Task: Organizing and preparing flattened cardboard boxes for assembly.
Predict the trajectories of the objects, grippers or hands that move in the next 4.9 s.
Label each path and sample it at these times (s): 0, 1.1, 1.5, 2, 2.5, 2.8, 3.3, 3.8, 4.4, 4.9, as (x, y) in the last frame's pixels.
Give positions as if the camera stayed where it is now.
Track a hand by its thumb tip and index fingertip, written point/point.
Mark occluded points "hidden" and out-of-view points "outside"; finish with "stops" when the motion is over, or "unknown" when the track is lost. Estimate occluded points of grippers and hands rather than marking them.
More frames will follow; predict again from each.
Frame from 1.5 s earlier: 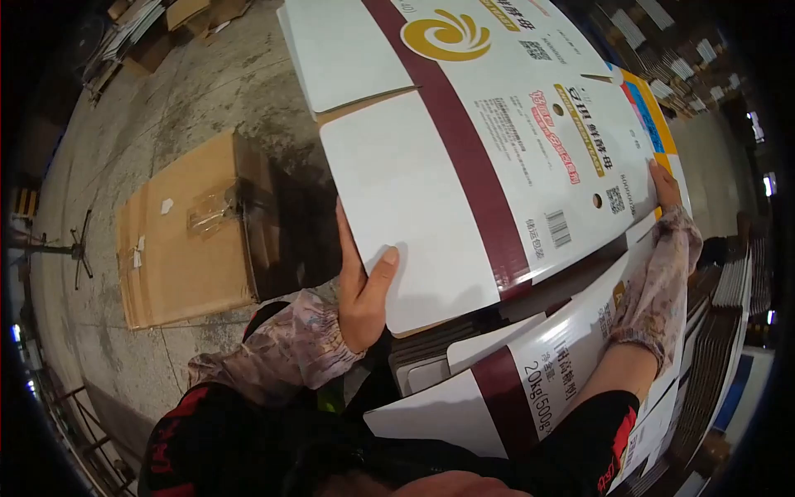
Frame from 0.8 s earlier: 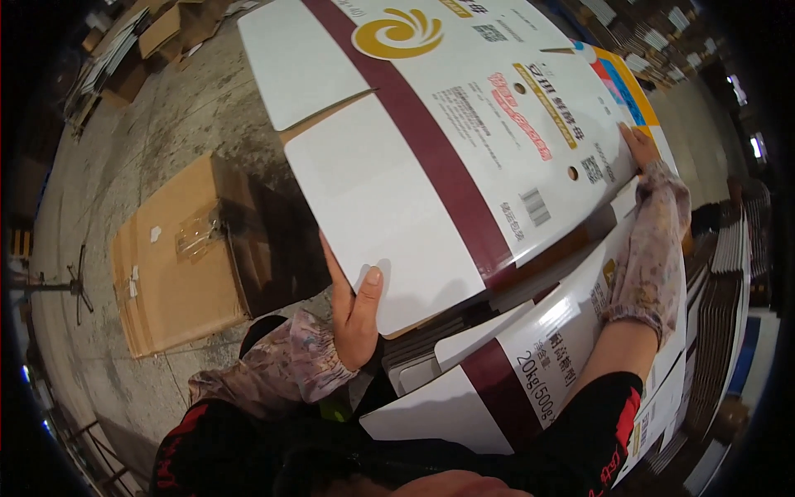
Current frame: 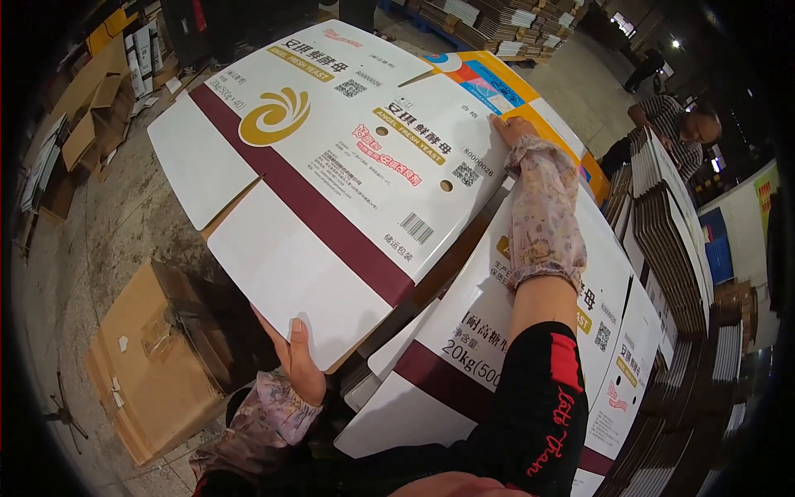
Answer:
white printed flattened carton: (329, 155) (276, 171) stops
white printed flattened carton: (497, 335) (540, 361) (551, 403) outside hidden hidden hidden (548, 466) outside (710, 311)
left hand: (295, 323)/(263, 297) (315, 327)/(278, 289) (361, 426)/(350, 382) unknown
right hand: (491, 117)/(507, 127) (578, 472)/(597, 465) (580, 464)/(599, 456) outside outside outside outside outside unknown

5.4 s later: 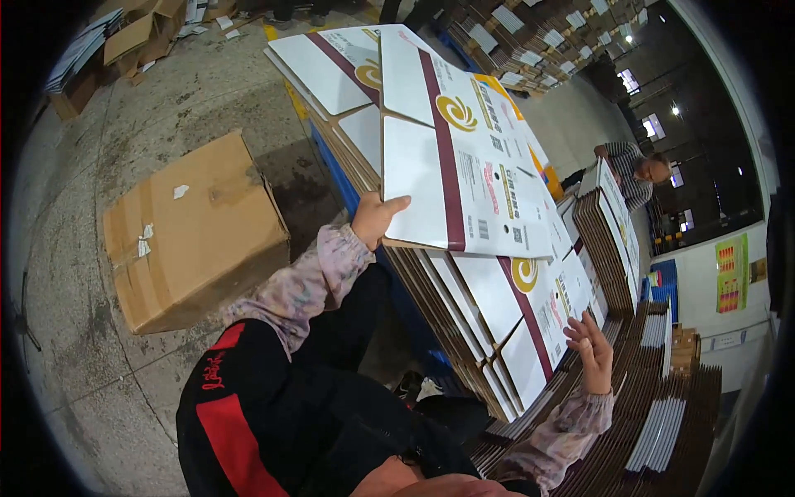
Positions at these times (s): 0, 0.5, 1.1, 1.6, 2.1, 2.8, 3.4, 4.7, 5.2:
white printed flattened carton: (460, 143) (429, 85) (423, 120) stops
white printed flattened carton: (522, 280) (522, 280) (520, 266) (524, 266) (544, 276) (551, 311) (598, 323) (570, 328) (568, 240)
left hand: (409, 195)/(410, 192) (399, 143)/(396, 149) (415, 209)/(395, 218) (446, 207)/(435, 184) (486, 201)/(475, 178) (531, 313)/(544, 233) (513, 318)/(534, 250) (429, 318)/(444, 276) (440, 318)/(456, 277)
right hand: (584, 338)/(587, 313) (559, 355)/(562, 342) (522, 387)/(540, 383) (511, 394)/(538, 388) (545, 401)/(560, 399) (579, 442)/(574, 435) (596, 447)/(590, 436) (559, 436)/(563, 433) (576, 340)/(601, 297)

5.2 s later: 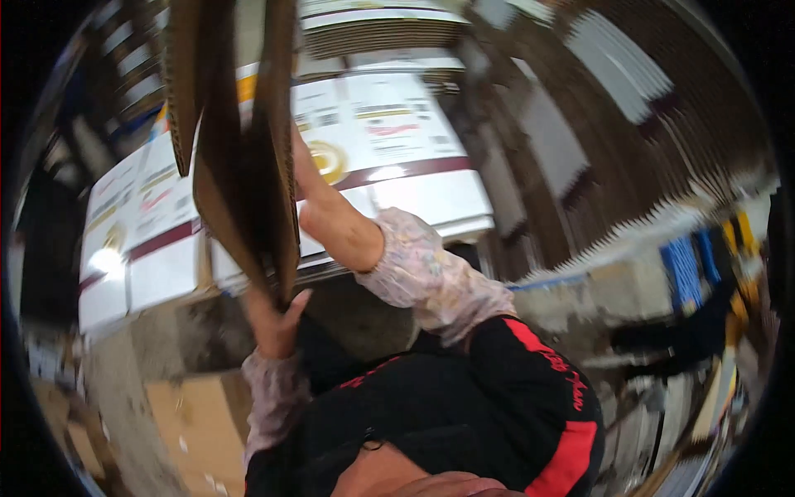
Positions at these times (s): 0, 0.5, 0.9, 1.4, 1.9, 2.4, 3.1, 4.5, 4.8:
white printed flattened carton: (242, 137) (155, 201) (127, 226) (142, 237) (160, 218) stops
white printed flattened carton: (360, 155) (360, 155) (360, 155) (360, 155) (332, 166) (356, 147) (273, 184) (292, 185) (291, 187)
stack of flattened white cartons: (360, 199) (360, 199) (360, 199) (360, 199) (322, 226) (333, 195) (256, 248) (270, 237) (272, 237)
left hand: (303, 295)/(267, 266) (223, 296)/(217, 288) (185, 300)/(181, 291) (163, 292)/(166, 288) (236, 284)/(249, 278) (276, 277)/(282, 278) (278, 266)/(276, 257) (278, 274)/(274, 259) (283, 276)/(282, 262)
right hand: (301, 216)/(286, 130) (260, 285)/(264, 235) (225, 277)/(220, 229) (319, 239)/(310, 210) (479, 173)/(489, 159) (487, 152)/(504, 152) (256, 251)/(250, 248) (250, 249)/(254, 245) (249, 252)/(250, 252)

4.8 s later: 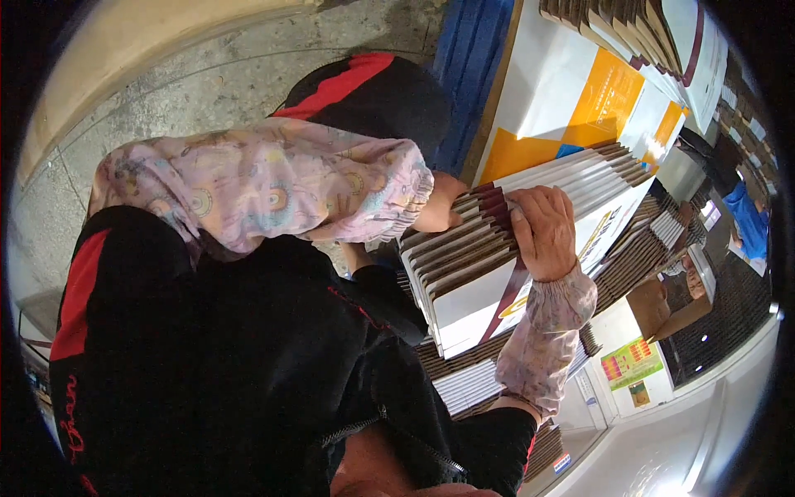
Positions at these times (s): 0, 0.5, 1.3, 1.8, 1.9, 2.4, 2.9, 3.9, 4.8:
white printed flattened carton: (698, 56) (698, 56) hidden hidden hidden hidden (552, 334) (481, 320) (487, 316)
white printed flattened carton: (547, 267) (540, 272) (539, 295) stops
stack of flattened white cartons: (515, 236) (514, 240) (531, 242) (507, 286) stops
right hand: (520, 213)/(516, 198) (519, 212)/(513, 192) (471, 202)/(475, 189) (682, 131)/(664, 100) (707, 127)/(687, 85) (681, 249)/(684, 205) (448, 380)/(459, 364) (412, 354)/(413, 347) (414, 353)/(412, 342)

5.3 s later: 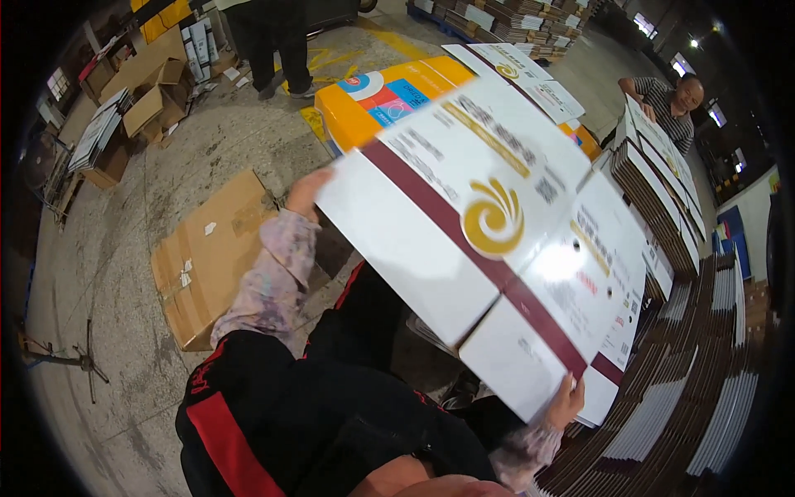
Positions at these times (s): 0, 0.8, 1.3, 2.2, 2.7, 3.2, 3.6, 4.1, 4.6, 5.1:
white printed flattened carton: (497, 236) (370, 139) (413, 171) stops
white printed flattened carton: (546, 258) (546, 258) (546, 258) (526, 263) (525, 263) (525, 263) (526, 264) (525, 263) (527, 258) (560, 302)
stack of flattened white cartons: (602, 379) (602, 379) (602, 379) (524, 284) (513, 280) (502, 276) (490, 273) (470, 268) (462, 254) (469, 365)
left hand: (329, 173)/(334, 171) (371, 202)/(364, 203) (427, 256)/(418, 241) (451, 285)/(452, 292) (454, 287)/(455, 293) (458, 288)/(459, 293) (454, 290)/(458, 290) (439, 299)/(453, 275) (449, 296)/(456, 280) (441, 296)/(442, 262)
right hand: (568, 375)/(575, 366) (547, 319)/(561, 307) (477, 332)/(487, 296) (445, 317)/(444, 286) (438, 310)/(442, 284) (439, 311)/(441, 287) (435, 309)/(442, 284) (436, 307)/(442, 286) (440, 294)/(436, 275) (599, 408)/(616, 407)

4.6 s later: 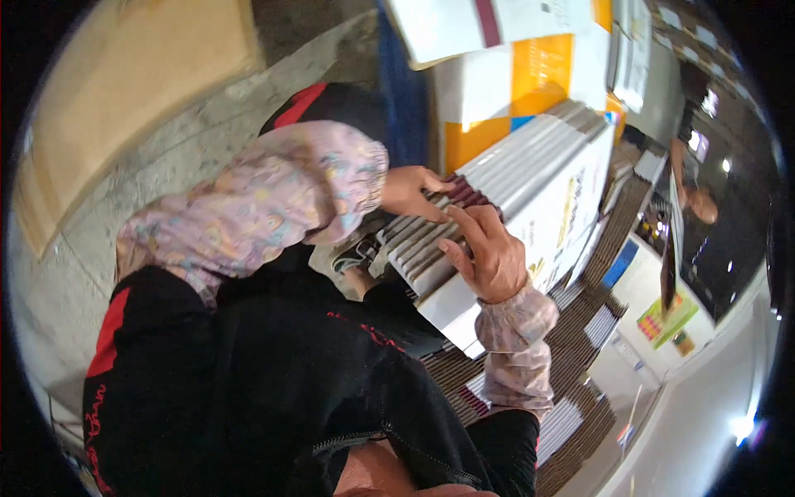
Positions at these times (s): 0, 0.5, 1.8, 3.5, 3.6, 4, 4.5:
white printed flattened carton: (540, 242) (505, 242) (571, 284) (515, 233) (517, 222) (537, 218) (706, 100)
stack of flattened white cartons: (503, 211) (465, 387) stops
left hand: (443, 221)/(451, 190) (441, 229)/(463, 182) (558, 449)/(673, 412) (457, 212)/(482, 155) (398, 225)/(458, 156) unknown
right hand: (450, 244)/(459, 216) (474, 337)/(484, 341) (470, 374)/(474, 370) (465, 361)/(476, 355) (470, 364)/(479, 359) (527, 399)/(531, 384) unknown

